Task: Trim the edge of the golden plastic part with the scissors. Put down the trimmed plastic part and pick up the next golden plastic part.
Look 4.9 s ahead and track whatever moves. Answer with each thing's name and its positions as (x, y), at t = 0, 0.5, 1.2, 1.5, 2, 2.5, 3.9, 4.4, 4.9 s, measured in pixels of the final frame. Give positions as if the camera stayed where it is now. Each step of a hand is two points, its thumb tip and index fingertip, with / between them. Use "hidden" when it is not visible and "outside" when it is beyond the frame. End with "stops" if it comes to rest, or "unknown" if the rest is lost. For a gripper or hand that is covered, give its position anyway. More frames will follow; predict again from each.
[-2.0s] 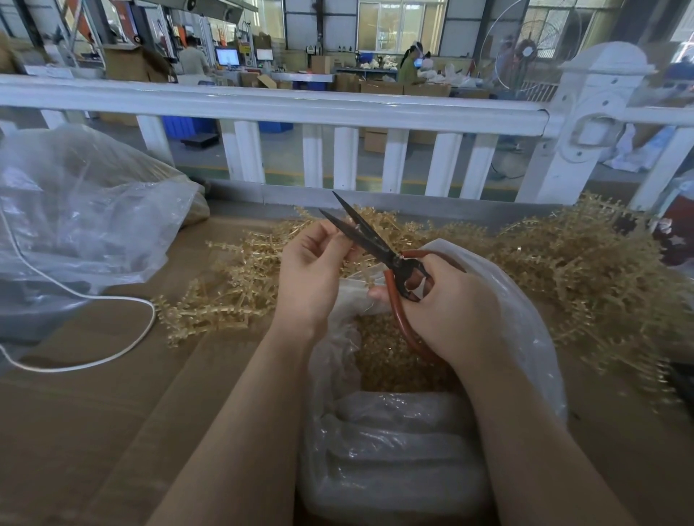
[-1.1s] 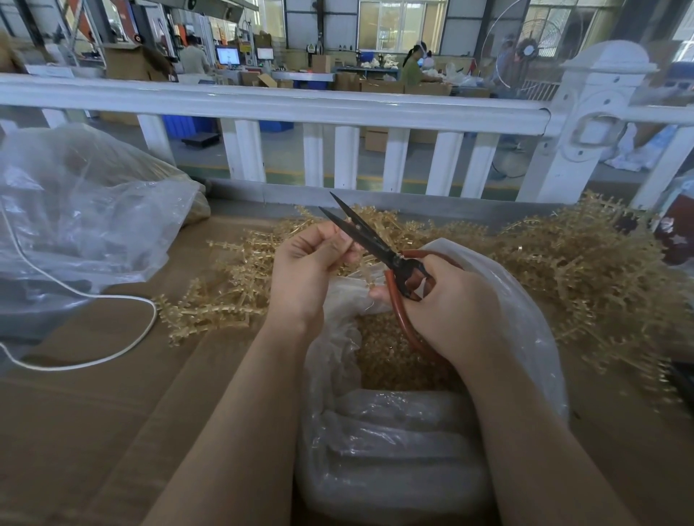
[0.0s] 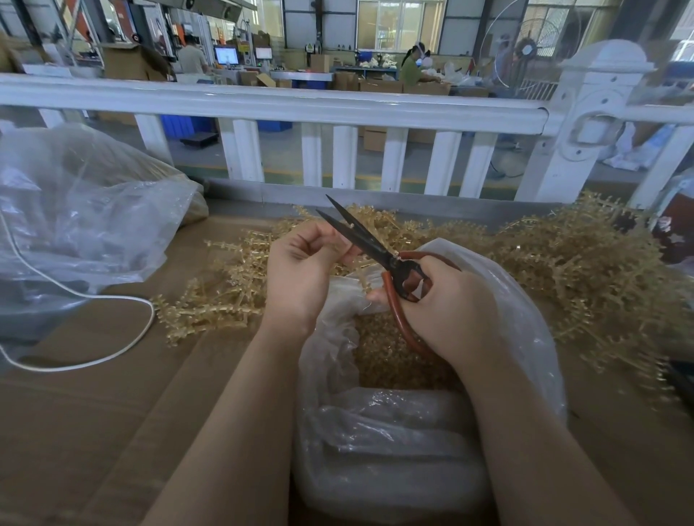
red-handled scissors: (394, 265) (393, 264) (391, 267) (413, 248) (424, 244) (416, 244) (408, 250) stops
golden plastic sprig: (351, 255) (350, 255) (347, 255) (337, 246) (332, 241) (340, 244) hidden hidden hidden
left hand: (342, 244)/(354, 241) (343, 241)/(352, 237) (340, 240)/(349, 239) (309, 230)/(320, 230) (296, 224)/(300, 219) (295, 221)/(296, 215) (168, 288)/(135, 258) (285, 274)/(264, 276) (304, 216)/(301, 212)
right hand: (371, 286)/(403, 286) (368, 287)/(402, 291) (369, 289)/(398, 287) (390, 265)/(400, 275) (396, 255)/(415, 289) (391, 258)/(403, 285) (385, 268)/(397, 285) stops

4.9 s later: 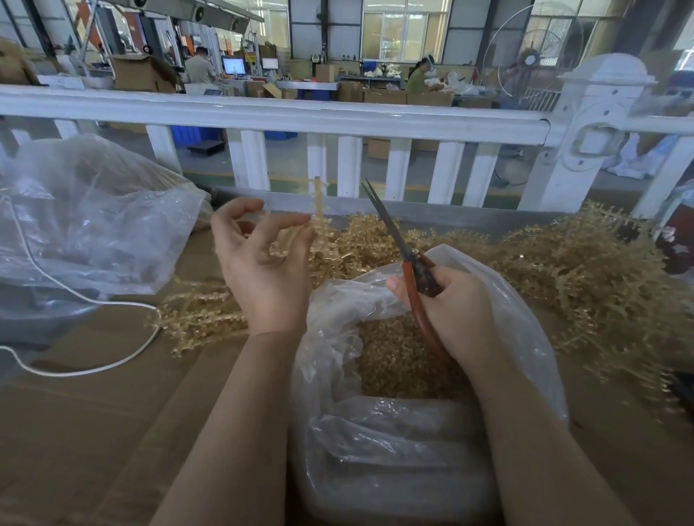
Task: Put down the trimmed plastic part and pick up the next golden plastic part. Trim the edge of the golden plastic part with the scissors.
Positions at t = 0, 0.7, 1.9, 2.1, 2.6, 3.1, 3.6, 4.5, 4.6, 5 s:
red-handled scissors: (411, 260) (432, 242) (459, 232) (459, 232) (440, 239) (436, 238) (427, 248) (406, 272) stops
golden plastic sprig: (318, 222) (359, 236) (391, 274) (390, 255) (385, 255) (381, 255) (351, 233) (339, 237) stops
left hand: (312, 224)/(309, 220) (377, 234)/(388, 229) (406, 293)/(412, 289) (390, 271)/(391, 265) (390, 263)/(386, 264) (408, 287)/(406, 282) (382, 258)/(382, 258) (368, 256)/(369, 254) (367, 257)/(368, 252) (362, 257)/(361, 254)
right hand: (387, 277)/(401, 291) (406, 263)/(399, 277) (419, 263)/(413, 254) (428, 260)/(414, 258) (409, 274)/(410, 276) (406, 275)/(406, 276) (396, 273)/(412, 270) (381, 298)/(407, 278) (382, 298)/(408, 278) (386, 292)/(407, 278)

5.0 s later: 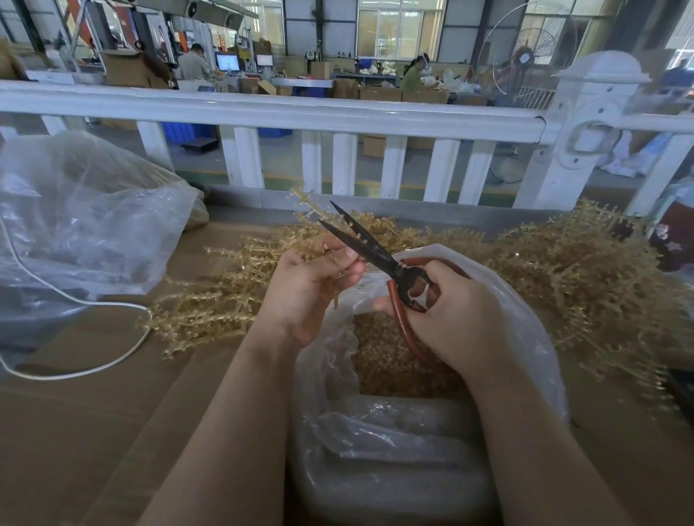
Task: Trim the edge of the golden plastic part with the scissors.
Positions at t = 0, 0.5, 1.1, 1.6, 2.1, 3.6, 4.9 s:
red-handled scissors: (399, 272) (401, 270) (400, 271) (400, 271) (401, 269) (422, 249) (400, 274)
golden plastic sprig: (330, 235) (336, 234) (341, 234) (346, 235) (350, 237) (366, 265) (350, 265)
left hand: (356, 256)/(356, 253) (368, 260)/(366, 252) (351, 245)/(349, 240) (360, 248)/(361, 247) (368, 246)/(373, 254) (371, 270)/(382, 263) (347, 255)/(358, 253)
right hand: (380, 292)/(402, 278) (381, 293)/(400, 270) (378, 296)/(393, 271) (374, 298)/(398, 269) (377, 295)/(399, 276) (398, 272)/(402, 278) (377, 300)/(398, 273)

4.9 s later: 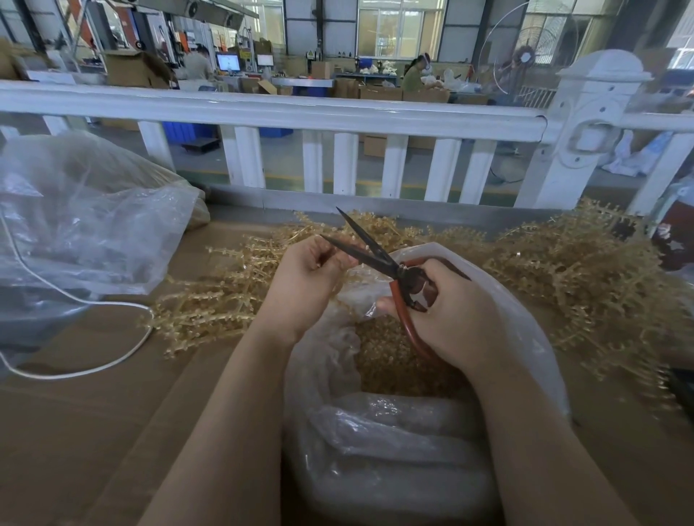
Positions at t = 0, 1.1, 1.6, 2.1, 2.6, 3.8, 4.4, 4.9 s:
golden plastic sprig: (350, 265) (350, 268) (352, 268) (352, 270) (352, 271) (354, 271) (356, 272) (360, 275)
left hand: (347, 255)/(359, 253) (350, 263)/(361, 261) (356, 261)/(361, 258) (361, 264)/(362, 262) (352, 256)/(361, 249) (352, 245)/(364, 245) (357, 251)/(370, 245) (361, 258)/(377, 248)

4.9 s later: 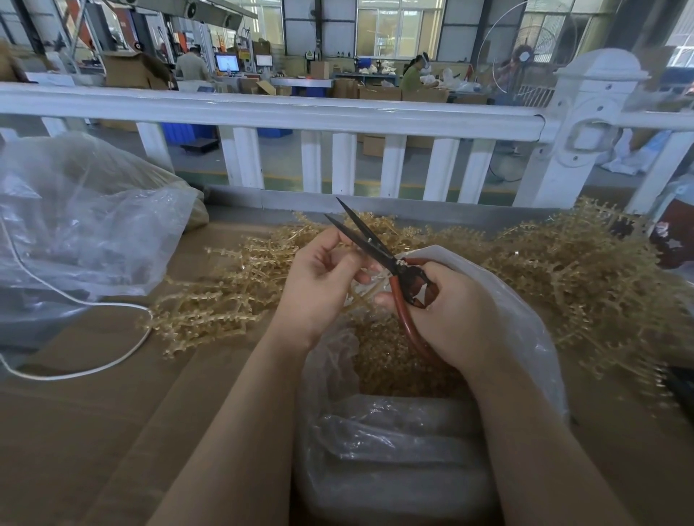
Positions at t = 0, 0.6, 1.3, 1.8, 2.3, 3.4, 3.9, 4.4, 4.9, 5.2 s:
red-handled scissors: (398, 269) (409, 257) (462, 235) (455, 235) (426, 241) (395, 275) stops
golden plastic sprig: (358, 273) (359, 276) (392, 257) (394, 254) (382, 264) (325, 228) (325, 228) (324, 225) (331, 236) (330, 236)
left hand: (358, 257)/(375, 246) (354, 248)/(361, 252) (395, 300)/(385, 272) (403, 288)/(403, 283) (397, 280)/(400, 283) (343, 256)/(343, 244) (350, 254)/(347, 244) (354, 249)/(344, 247) (348, 257)/(351, 249) (351, 256)/(353, 255)
right hand: (378, 296)/(394, 273) (380, 279)/(391, 281) (426, 251)/(416, 266) (419, 253)/(410, 269) (392, 267)/(398, 267) (369, 303)/(394, 278) (372, 302)/(394, 286) (372, 302)/(391, 285) (373, 294)/(398, 278) (374, 293)/(399, 278)

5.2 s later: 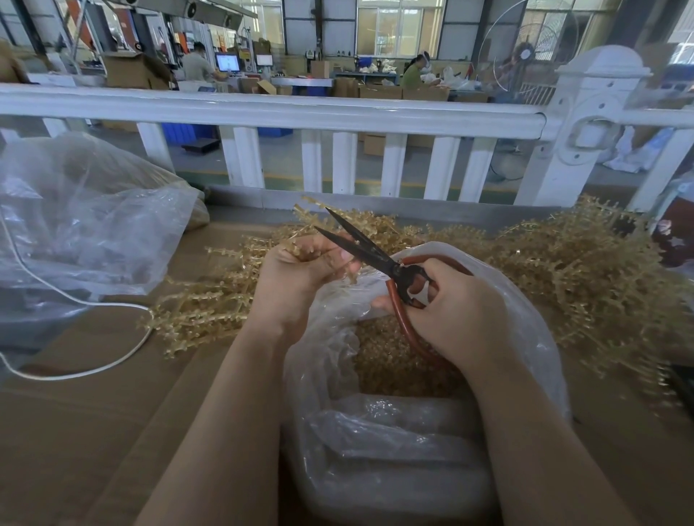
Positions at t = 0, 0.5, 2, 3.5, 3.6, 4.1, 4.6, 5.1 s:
red-handled scissors: (398, 271) (398, 273) (398, 270) (408, 249) (405, 250) (391, 269) stops
golden plastic sprig: (330, 236) (330, 235) (335, 241) (360, 261) (360, 261) (341, 253) stops
left hand: (351, 256)/(352, 255) (350, 251)/(351, 258) (353, 256)/(357, 255) (372, 255)/(371, 262) (369, 259)/(369, 264) (349, 257)/(350, 262) (352, 259)/(349, 254) (360, 258)/(351, 255)
right hand: (374, 294)/(399, 278) (375, 295)/(400, 280) (374, 292)/(397, 273) (386, 274)/(389, 288) (385, 277)/(390, 292) (367, 296)/(393, 276) (368, 298)/(399, 276) (369, 292)/(399, 283)

